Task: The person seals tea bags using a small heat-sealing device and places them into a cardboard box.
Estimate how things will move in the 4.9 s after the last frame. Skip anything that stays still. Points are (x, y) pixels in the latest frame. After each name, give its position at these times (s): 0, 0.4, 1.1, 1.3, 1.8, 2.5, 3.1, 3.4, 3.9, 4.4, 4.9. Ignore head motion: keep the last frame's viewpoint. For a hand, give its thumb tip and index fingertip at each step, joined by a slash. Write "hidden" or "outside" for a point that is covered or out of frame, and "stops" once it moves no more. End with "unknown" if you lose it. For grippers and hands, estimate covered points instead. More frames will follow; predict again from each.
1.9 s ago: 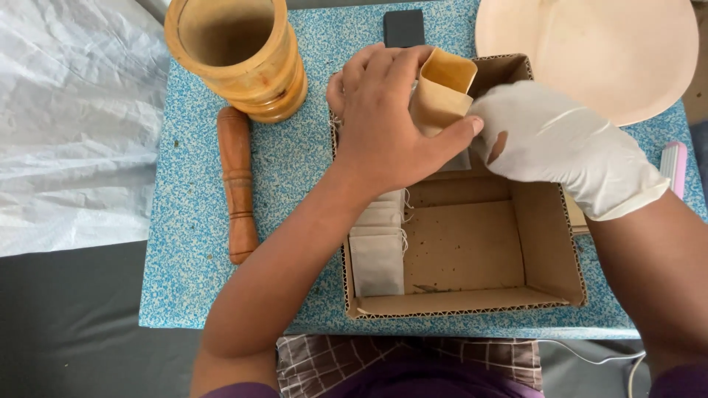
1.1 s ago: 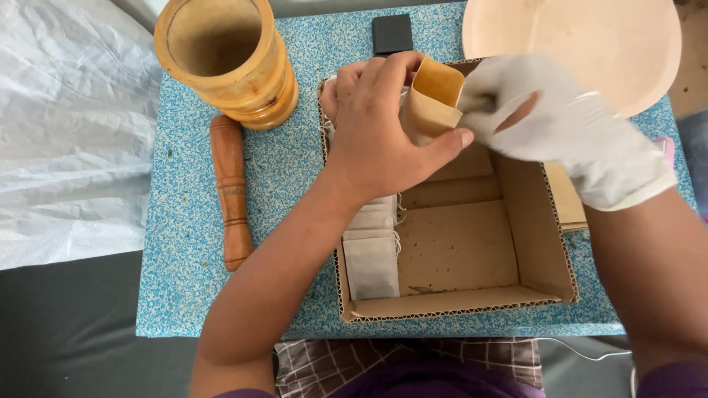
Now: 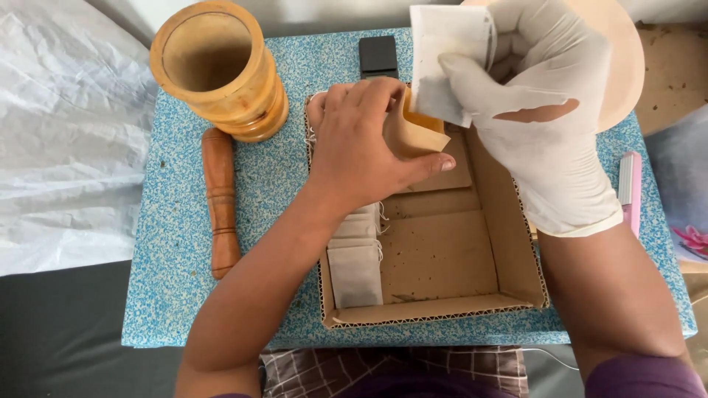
white tea bag: (448, 63) (444, 78) (492, 45) (478, 55) (448, 61) (440, 67) (422, 79) (424, 97) (422, 101) hidden hidden
left hand: (453, 166)/(401, 110) (452, 177)/(412, 102) (453, 169)/(408, 100) (458, 166)/(408, 101) (455, 163)/(406, 86) (452, 156)/(398, 89) stops
right hand: (461, 62)/(465, 61) (450, 80)/(455, 47) (502, 51)/(494, 17) (477, 57)/outside (448, 73)/outside (426, 77)/(450, 24) (421, 76)/(457, 16) (460, 81)/(449, 26) (468, 87)/(430, 54) (438, 88)/(398, 64) (424, 109)/(387, 64)

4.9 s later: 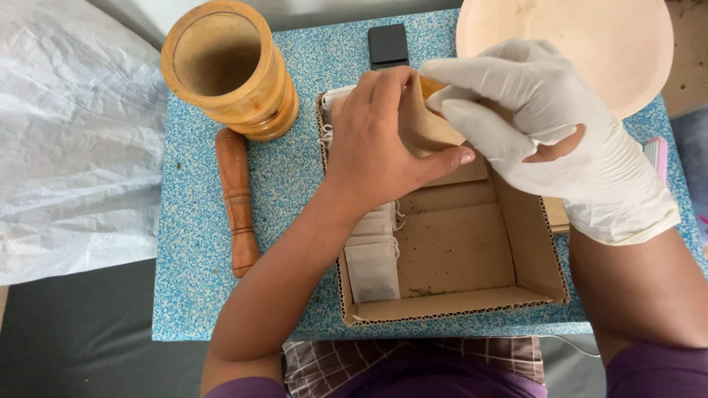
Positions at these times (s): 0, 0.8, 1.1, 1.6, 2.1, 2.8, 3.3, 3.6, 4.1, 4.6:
left hand: (471, 157)/(416, 81) (457, 146)/(416, 87) (465, 149)/(417, 87) (460, 149)/(415, 85) (458, 146)/(414, 83) (468, 156)/(414, 81) stops
right hand: (444, 112)/(406, 69) (425, 128)/(409, 77) (429, 128)/(409, 78) (433, 132)/(413, 93) (429, 135)/(410, 80) (478, 82)/(458, 40) (487, 147)/(458, 72) (475, 119)/(456, 51) (469, 98)/(449, 35) (472, 100)/(451, 55)

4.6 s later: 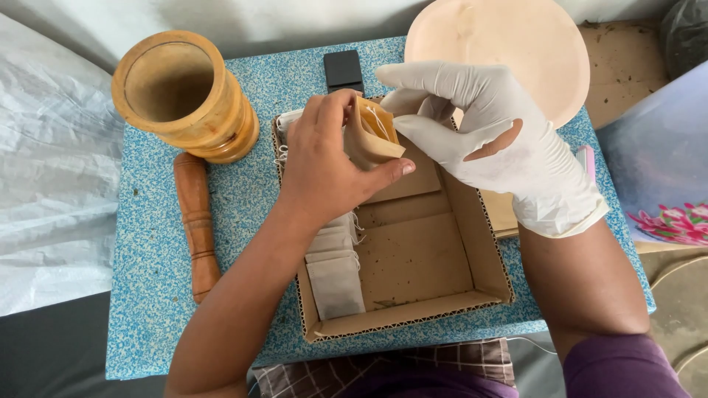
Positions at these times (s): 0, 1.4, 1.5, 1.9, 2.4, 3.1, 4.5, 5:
brown paper pouch: (373, 136) (372, 134) (373, 134) (370, 139) (369, 129) (389, 139) (368, 120) (402, 149)
left hand: (411, 167)/(358, 102) (408, 167)/(356, 103) (409, 168)/(355, 102) (404, 168)/(358, 104) (410, 162)/(347, 94) (367, 117)/(369, 124) (322, 151)/(338, 134) (354, 157)/(362, 105)
right hand: (406, 118)/(383, 78) (412, 120)/(385, 82) (406, 118)/(375, 105) (378, 137)/(347, 108) (401, 123)/(376, 84) (404, 122)/(384, 79) (401, 121)/(371, 86) (429, 136)/(386, 108)

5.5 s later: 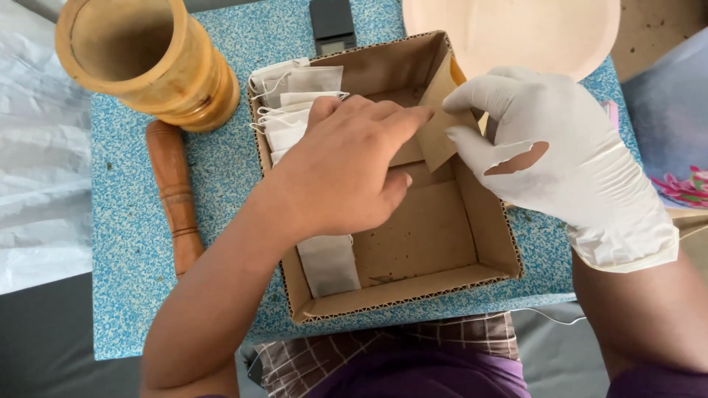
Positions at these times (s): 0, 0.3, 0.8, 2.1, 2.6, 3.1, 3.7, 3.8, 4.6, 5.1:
brown paper pouch: (442, 116) (453, 130) (475, 144) (469, 134) (468, 138) (467, 142) (365, 129) (364, 131) (363, 122) (374, 124)
pink heat sealer: (611, 115) (611, 115) (611, 115) (676, 164) outside (568, 106) (434, 86) (423, 89) (396, 98) (393, 100)
left hand: (401, 180)/(424, 121) (432, 195)/(440, 121) (482, 205)/(500, 99) (635, 285)/(625, 165) (555, 192)/(632, 92) (456, 122)/(464, 82) (337, 109)/(320, 75) (340, 114)/(327, 75) (346, 106)/(306, 95) (357, 122)/(320, 75)
right hand: (469, 126)/(452, 118) (478, 135)/(456, 132) (522, 140)/(518, 112) (619, 176)/(649, 192) (600, 176)/(642, 79) (539, 144)/(549, 72) (456, 108)/(451, 26) (450, 112)/(440, 38) (435, 112)/(412, 65) (427, 95)/(405, 84)

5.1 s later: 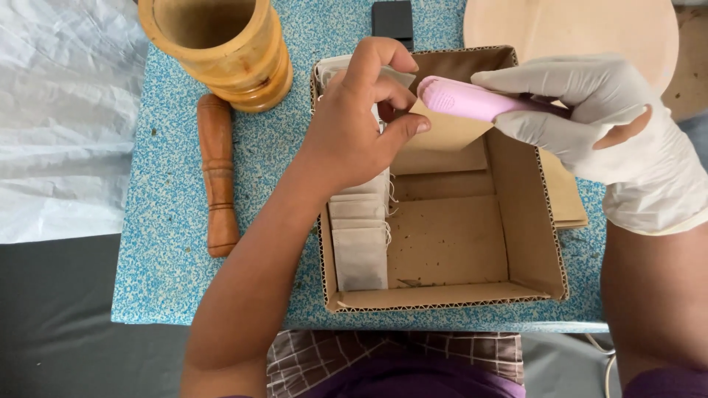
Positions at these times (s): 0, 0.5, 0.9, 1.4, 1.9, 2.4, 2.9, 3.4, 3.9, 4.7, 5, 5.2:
brown paper pouch: (448, 127) (452, 130) (452, 130) (444, 146) (446, 144) (444, 136) (447, 138) (444, 140) (442, 142) (445, 137) stops
pink heat sealer: (487, 104) (487, 107) (484, 114) (469, 115) (467, 117) (460, 111) (458, 117) (455, 131) (458, 126) stops
left hand: (427, 123)/(404, 72) (424, 127)/(402, 78) (431, 130)/(410, 87) (438, 136)/(437, 97) (440, 134)/(437, 103) (431, 135)/(431, 107) (433, 135)/(430, 111) (427, 147)/(427, 123) (426, 146)/(427, 115) (427, 139)/(427, 113) stops
right hand: (502, 107)/(480, 93) (493, 119)/(486, 80) (497, 121)/(478, 95) (480, 119)/(458, 104) (478, 118)/(457, 108) (468, 110)/(440, 98) (469, 113)/(448, 109) (463, 133)/(440, 118) (475, 124)/(449, 112) stops

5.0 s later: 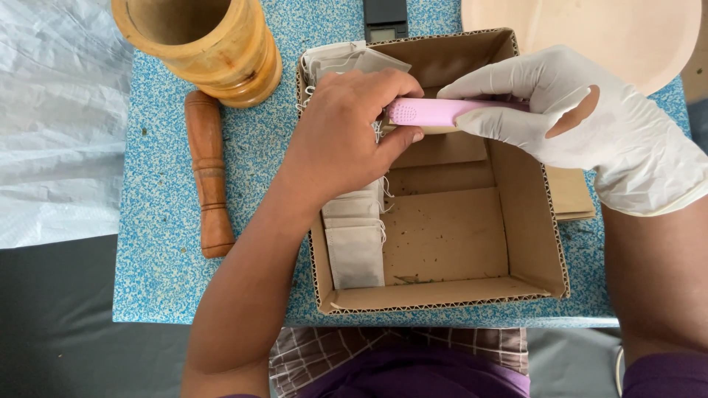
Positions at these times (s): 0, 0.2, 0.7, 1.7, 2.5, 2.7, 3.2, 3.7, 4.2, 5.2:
pink heat sealer: (451, 113) (452, 113) (451, 111) (454, 112) (454, 111) (457, 103) (456, 97) stops
left hand: (420, 131)/(415, 105) (420, 131)/(415, 106) (421, 131)/(416, 105) (420, 132)/(419, 100) (421, 130)/(417, 101) (424, 122)/(421, 95) (424, 119)/(419, 91) (418, 123)/(414, 71) (414, 118)/(410, 75) (413, 121)/(410, 58)
right hand: (468, 114)/(440, 105) (468, 113)/(440, 105) (468, 113)/(439, 107) (469, 114)/(436, 106) (466, 110)/(440, 116) (470, 103)/(439, 103) (469, 97)/(437, 93) (476, 107)/(446, 90) (475, 99)/(441, 88) (478, 100)/(443, 94)

